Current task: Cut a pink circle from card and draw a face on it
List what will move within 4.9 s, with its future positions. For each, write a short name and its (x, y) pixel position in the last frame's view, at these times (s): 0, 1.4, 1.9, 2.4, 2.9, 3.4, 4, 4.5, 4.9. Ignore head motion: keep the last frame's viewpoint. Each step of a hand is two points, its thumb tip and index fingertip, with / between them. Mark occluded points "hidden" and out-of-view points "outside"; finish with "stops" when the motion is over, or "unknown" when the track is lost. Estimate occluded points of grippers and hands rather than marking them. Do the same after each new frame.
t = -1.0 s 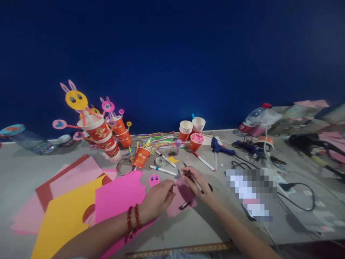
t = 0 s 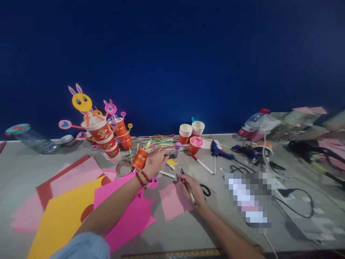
black and white pen: (189, 189) (187, 190) (196, 203) (189, 204) (189, 208) (180, 173) (186, 177) (192, 177) (197, 177)
small light pink card piece: (175, 201) (173, 202) (170, 198) (170, 195) (171, 194) (176, 199) stops
left hand: (168, 156)/(167, 154) (158, 225)/(165, 214) (158, 228)/(165, 212) (160, 225)/(166, 208) (161, 226)/(166, 205) (163, 176)/(168, 173) (174, 167)/(171, 164) (174, 168)/(173, 163) (175, 165)/(178, 165)
right hand: (183, 182)/(178, 178) (181, 184)/(174, 180) (183, 196)/(179, 194) (176, 200)/(175, 199) (178, 196)/(171, 192) (180, 169)/(174, 168) (183, 171)/(179, 170) unknown

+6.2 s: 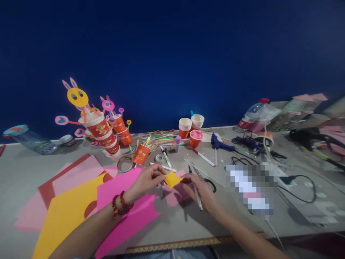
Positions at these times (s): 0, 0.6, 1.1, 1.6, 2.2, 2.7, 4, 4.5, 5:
black and white pen: (196, 191) (194, 197) (195, 192) (191, 187) (189, 187) (192, 189) (190, 174) (188, 169) (185, 165)
small light pink card piece: (177, 193) (180, 185) (179, 174) (182, 170) stops
small yellow card scrap: (172, 180) (170, 181) (169, 184) (170, 188) (170, 189) (170, 189) (170, 189) (164, 184) (162, 182)
black-handled scissors: (205, 181) (205, 181) (205, 181) (205, 181) (205, 181) (205, 181) (205, 181) (205, 181) (198, 175)
left hand: (168, 176)/(165, 176) (165, 176)/(163, 177) (163, 178)/(163, 178) (165, 184)/(164, 183) (164, 185)/(164, 186) (164, 185)/(164, 185) (168, 191)/(163, 190) (163, 186)/(160, 182) (162, 184)/(159, 182)
right hand: (184, 183)/(182, 180) (191, 192)/(184, 189) (192, 187)/(185, 181) (175, 185)/(177, 181) (175, 185)/(176, 182) (178, 186)/(178, 182) (190, 168)/(182, 167) (184, 165)/(179, 164) (203, 179)/(207, 181)

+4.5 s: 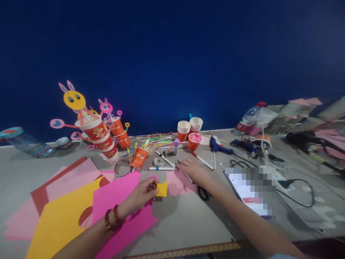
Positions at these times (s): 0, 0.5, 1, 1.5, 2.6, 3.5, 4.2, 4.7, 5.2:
small yellow card scrap: (162, 189) (160, 187) (167, 184) (176, 187) (176, 189) (176, 188) (175, 189) (177, 193) (176, 189)
black-handled scissors: (202, 191) (200, 185) (213, 187) (192, 211) (191, 211) (190, 210) (191, 211) (191, 209) (191, 208)
left hand: (161, 191)/(159, 187) (161, 189)/(157, 187) (167, 183)/(165, 183) (176, 188)/(173, 185) (176, 190)/(175, 186) (176, 189)/(174, 184) (176, 190)/(175, 185) (179, 194)/(177, 189) (175, 190)/(172, 187)
right hand: (183, 168)/(178, 167) (201, 183)/(206, 185) (217, 193)/(220, 196) (194, 223)/(195, 221) (194, 223)/(195, 221) (188, 216)/(195, 221) (187, 215)/(198, 222) (188, 213)/(198, 222) (195, 220)/(193, 219)

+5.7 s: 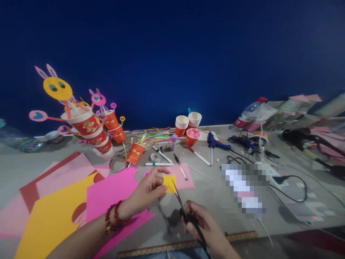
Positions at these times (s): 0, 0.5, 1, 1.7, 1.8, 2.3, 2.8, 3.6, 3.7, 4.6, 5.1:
left hand: (169, 186)/(169, 175) (168, 188)/(171, 170) (168, 187)/(171, 170) (164, 179)/(168, 169) (163, 178)/(166, 174) (168, 185)/(163, 190) (166, 185)/(162, 187) stops

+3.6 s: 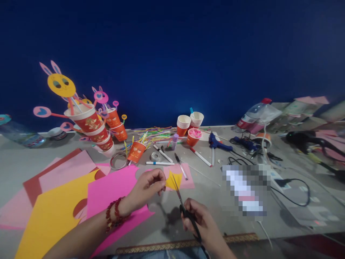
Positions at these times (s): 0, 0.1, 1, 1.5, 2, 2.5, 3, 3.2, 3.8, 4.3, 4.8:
black-handled scissors: (183, 208) (183, 208) (182, 207) (182, 207) (182, 207) (181, 207) (182, 207) (181, 206) (177, 204) (179, 202) (185, 182)
left hand: (167, 182)/(162, 185) (167, 182)/(162, 185) (168, 182)/(163, 186) (167, 181)/(162, 186) (166, 181)/(162, 185) (166, 181)/(162, 185) (169, 185)/(165, 189) (169, 185)/(165, 189) (177, 186)/(179, 179) (174, 185)/(179, 180) (172, 180)/(169, 183)
right hand: (184, 219)/(188, 217) (184, 218)/(188, 217) (184, 218)/(187, 217) (182, 217)/(187, 217) (182, 216)/(187, 218) (180, 214)/(188, 219) (180, 212)/(188, 218) (179, 211)/(187, 218) (170, 209)/(183, 215) (176, 208)/(183, 214) (174, 189)/(182, 185)

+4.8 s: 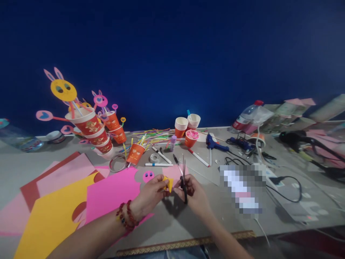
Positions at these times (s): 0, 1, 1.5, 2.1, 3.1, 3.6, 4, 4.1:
small yellow card scrap: (168, 184) (162, 181) (162, 181) (161, 181) stops
black-handled scissors: (183, 182) (176, 179) (177, 177) (173, 182) (170, 197) stops
left hand: (171, 180)/(168, 183) (163, 179)/(159, 185) (162, 180)/(158, 185) (161, 178)/(158, 184) (158, 177)/(156, 182) stops
right hand: (173, 189)/(181, 185) (165, 188)/(174, 184) (166, 188)/(172, 185) (167, 189)/(172, 190) (167, 203)/(173, 205) stops

